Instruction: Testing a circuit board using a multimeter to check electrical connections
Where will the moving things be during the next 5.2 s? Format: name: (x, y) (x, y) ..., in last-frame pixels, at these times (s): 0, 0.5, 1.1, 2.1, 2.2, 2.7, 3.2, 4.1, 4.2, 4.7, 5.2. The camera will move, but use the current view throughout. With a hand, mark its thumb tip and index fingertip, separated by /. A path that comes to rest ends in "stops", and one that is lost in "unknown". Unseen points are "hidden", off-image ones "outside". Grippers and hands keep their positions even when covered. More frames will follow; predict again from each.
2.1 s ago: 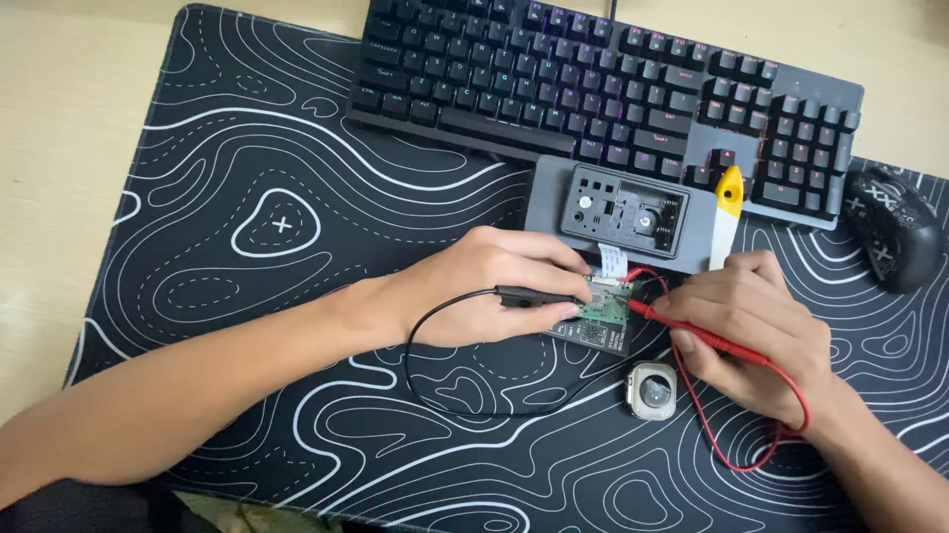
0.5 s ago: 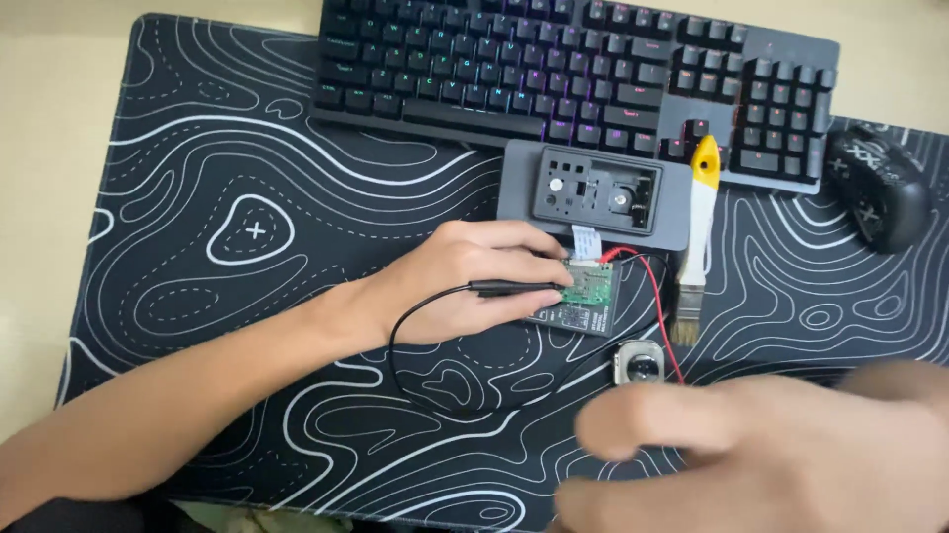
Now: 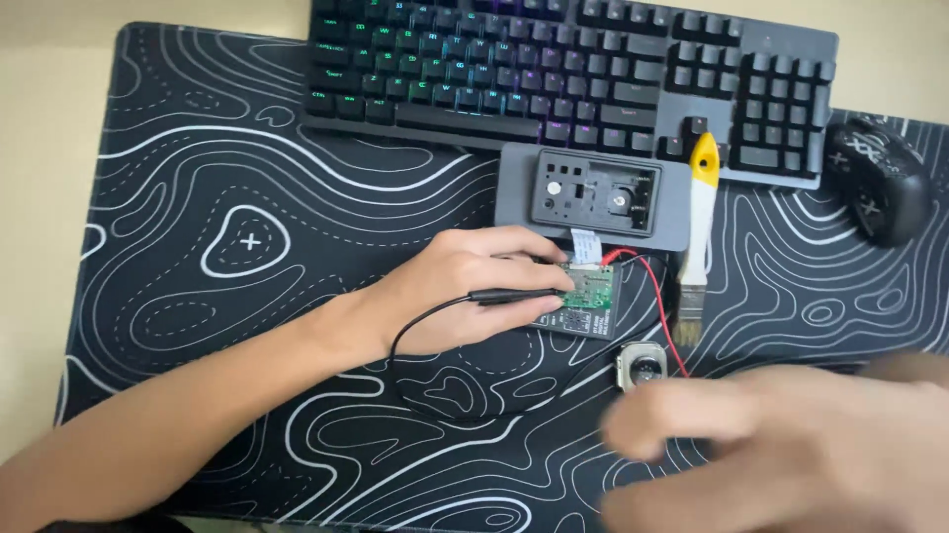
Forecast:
right hand: (706, 532)/outside (648, 326)/(642, 312) (645, 318)/(630, 297) stops

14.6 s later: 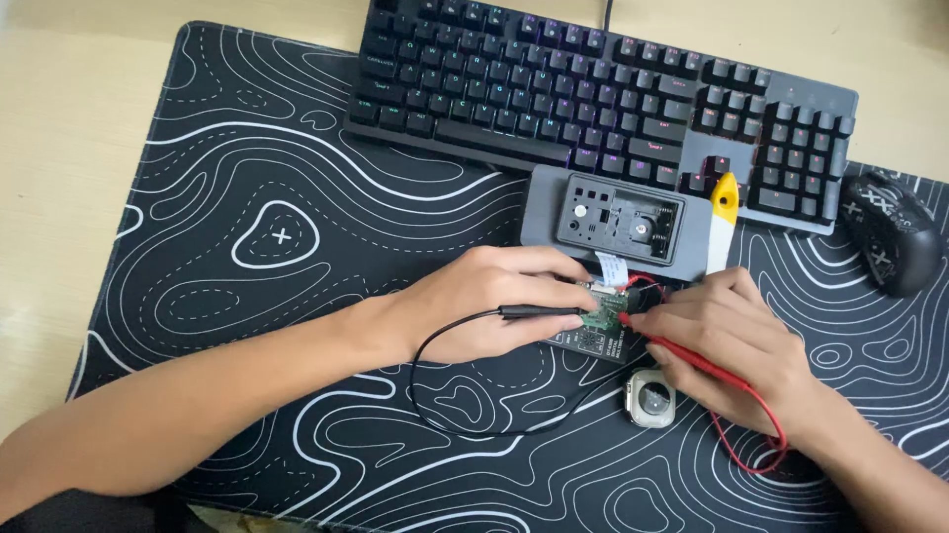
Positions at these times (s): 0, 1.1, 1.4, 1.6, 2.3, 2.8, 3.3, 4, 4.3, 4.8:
right hand: (649, 347)/(636, 322) (644, 362)/(627, 341) (646, 362)/(631, 340) (650, 360)/(635, 337) (647, 356)/(632, 333) stops

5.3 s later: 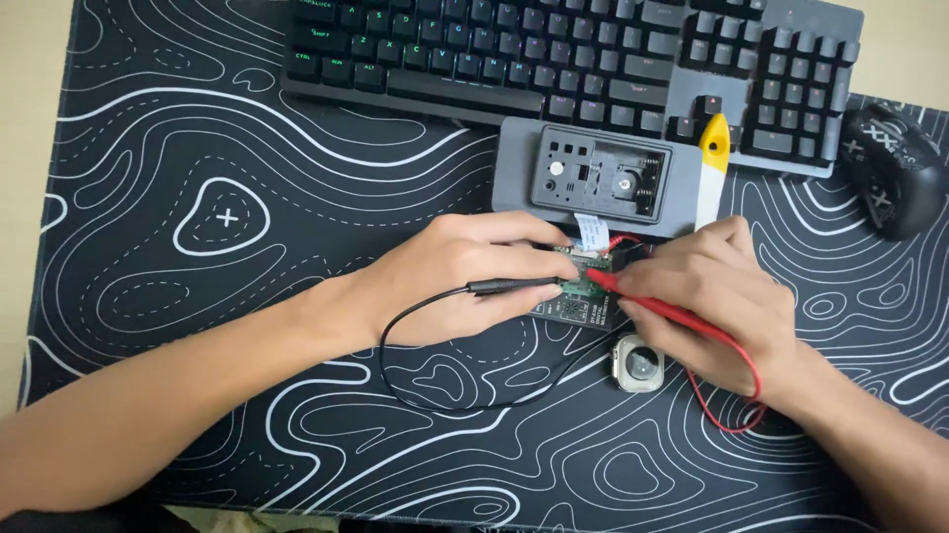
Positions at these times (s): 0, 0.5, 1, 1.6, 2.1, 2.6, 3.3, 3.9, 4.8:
red multimeter probe: (663, 309) (666, 297) (674, 297) (676, 290) (670, 297) (677, 294) (674, 308) stops
right hand: (623, 299)/(623, 283) (632, 293)/(628, 275) (643, 297)/(639, 276) (643, 288)/(637, 274) (635, 293)/(632, 278) (640, 291)/(635, 279) (637, 304)/(631, 290) (627, 315)/(620, 295) (630, 311)/(625, 290)

